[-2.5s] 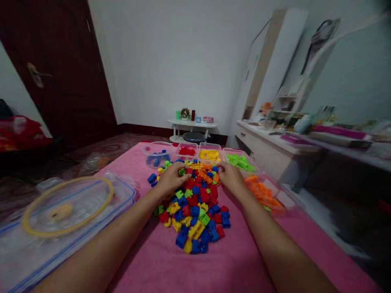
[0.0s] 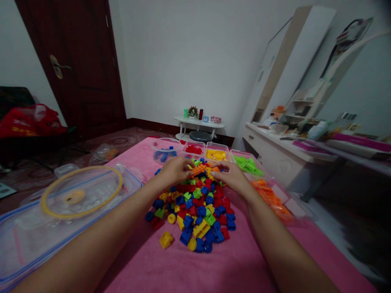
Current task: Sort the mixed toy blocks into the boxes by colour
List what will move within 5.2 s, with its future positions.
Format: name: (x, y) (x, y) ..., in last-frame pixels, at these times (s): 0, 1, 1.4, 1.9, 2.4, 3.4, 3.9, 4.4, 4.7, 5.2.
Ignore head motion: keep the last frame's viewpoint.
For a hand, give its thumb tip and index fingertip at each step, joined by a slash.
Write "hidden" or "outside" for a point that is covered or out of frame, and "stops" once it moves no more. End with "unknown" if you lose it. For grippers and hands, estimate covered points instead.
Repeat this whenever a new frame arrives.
left hand: (192, 174)/(195, 170) (201, 175)/(204, 172) (205, 213)/(207, 217) (202, 258)/(216, 242) (203, 194)/(206, 191) (193, 176)/(195, 173) stops
right hand: (211, 173)/(212, 169) (258, 173)/(261, 171) (207, 183)/(205, 179) (217, 172)/(217, 175) (221, 155)/(220, 150) (218, 179)/(215, 174) (221, 182)/(217, 179) (223, 177)/(226, 176) (223, 173)/(225, 171) (234, 169)/(231, 166)

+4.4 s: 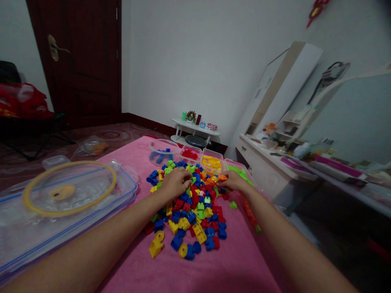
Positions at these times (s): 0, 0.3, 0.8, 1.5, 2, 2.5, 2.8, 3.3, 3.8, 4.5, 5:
orange toy blocks: hidden hidden (220, 213) (220, 213) (213, 219) (262, 185) hidden hidden hidden hidden hidden
red toy block: hidden hidden hidden hidden hidden hidden hidden hidden hidden (204, 174) (193, 168)
left hand: (190, 181)/(192, 179) (190, 181)/(192, 178) (191, 181)/(192, 179) (191, 181)/(192, 179) (190, 181)/(192, 179) (190, 181)/(192, 179) (189, 181)/(191, 180) (197, 187)/(199, 184) (196, 195)/(198, 193) (199, 163)/(203, 172) (198, 162)/(201, 164)
right hand: (218, 186)/(220, 184) (219, 181)/(220, 179) (229, 179)/(227, 175) (228, 208)/(227, 207) (223, 230)/(217, 219) (264, 198)/(265, 190) (245, 202)/(241, 194) (203, 189)/(199, 183) (217, 202)/(214, 198) (205, 178)/(206, 172) (219, 168)/(218, 165)

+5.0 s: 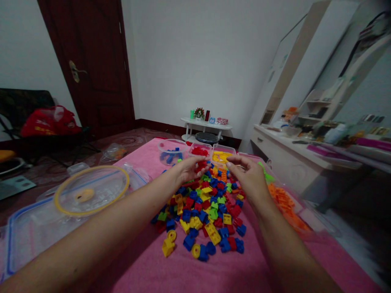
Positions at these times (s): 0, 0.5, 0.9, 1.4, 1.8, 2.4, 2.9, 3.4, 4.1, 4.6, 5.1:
red toy block: (202, 165) (205, 150) hidden hidden hidden hidden hidden hidden hidden hidden hidden
blue toy block: hidden hidden hidden hidden hidden (211, 167) (210, 171) (201, 158) hidden hidden hidden
left hand: (206, 159)/(209, 160) (207, 157)/(206, 155) (197, 161)/(200, 162) (209, 162)/(215, 163) (203, 183)/(209, 185) (212, 167)/(214, 164) (211, 161)/(214, 167) (205, 153)/(207, 156) (178, 158)/(176, 160) (193, 163)/(197, 157) unknown
right hand: (227, 163)/(227, 160) (233, 163)/(232, 161) (232, 166)/(230, 165) (216, 188)/(211, 179) (221, 181)/(222, 177) (223, 188)/(212, 181) (219, 176)/(216, 171) (217, 165)/(219, 155) (221, 165)/(219, 160) (223, 186)/(219, 181) (230, 183)/(227, 180)

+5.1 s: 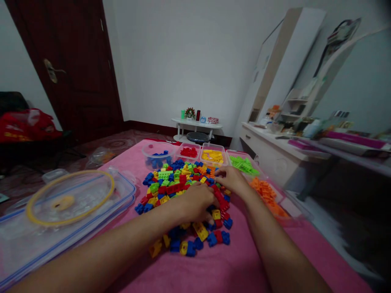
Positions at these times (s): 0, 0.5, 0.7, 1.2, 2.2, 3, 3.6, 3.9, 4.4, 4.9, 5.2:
blue toy block: hidden hidden hidden (207, 185) (206, 167) (185, 152) hidden hidden hidden hidden hidden
right hand: (217, 179)/(214, 177) (209, 191)/(205, 181) (208, 189)/(205, 182) (206, 188)/(202, 183) (203, 171)/(200, 165) (206, 162)/(207, 153) (184, 189)/(182, 179) (138, 260)/(135, 221) (169, 208)/(167, 208) (189, 187)/(190, 181) (193, 178)/(192, 175)

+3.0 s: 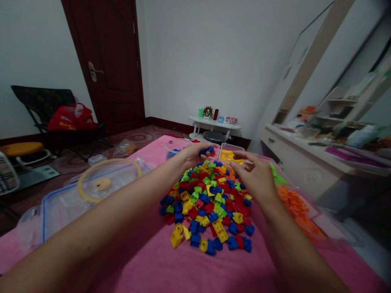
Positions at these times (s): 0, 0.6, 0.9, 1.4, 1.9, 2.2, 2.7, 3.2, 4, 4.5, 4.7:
left hand: (208, 143)/(209, 143) (186, 152)/(188, 151) (171, 170)/(176, 169) (172, 174)/(181, 173) (171, 196)/(185, 173) (169, 215)/(186, 187) (203, 184)/(215, 177) (204, 185)/(215, 172) (213, 196)/(221, 195) (214, 192)/(221, 190) (220, 173)/(224, 168)
right hand: (231, 163)/(232, 154) (206, 187)/(204, 178) (165, 247)/(162, 211) (191, 203)/(189, 203) (211, 186)/(212, 181) (217, 177)/(215, 175) (230, 178)/(227, 175) (221, 215)/(220, 202) (226, 184)/(225, 182) (228, 192)/(224, 190) (226, 190)/(228, 191)

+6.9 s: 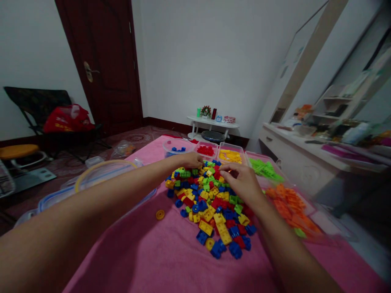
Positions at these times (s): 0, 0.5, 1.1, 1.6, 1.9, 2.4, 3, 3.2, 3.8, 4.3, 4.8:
green toy blocks: hidden hidden (212, 175) (218, 178) (220, 175) (213, 173) (215, 170) (215, 173) (261, 166) hidden hidden
left hand: (200, 166)/(203, 169) (184, 179)/(185, 175) (220, 172)/(216, 166) (226, 171)/(223, 170) (223, 172)/(224, 171) (224, 173)/(223, 172) (217, 172)/(216, 162) (223, 173)/(216, 162) (212, 171)/(214, 168) (200, 169)/(204, 166) (187, 149)/(190, 148)
right hand: (223, 172)/(218, 172) (209, 189)/(199, 180) (218, 179)/(212, 165) (223, 180)/(217, 175) (222, 181)/(215, 169) (218, 186)/(221, 170) (220, 180)/(217, 164) (215, 183)/(209, 169) (261, 155)/(274, 148) (232, 176)/(229, 172) (173, 217)/(165, 210)

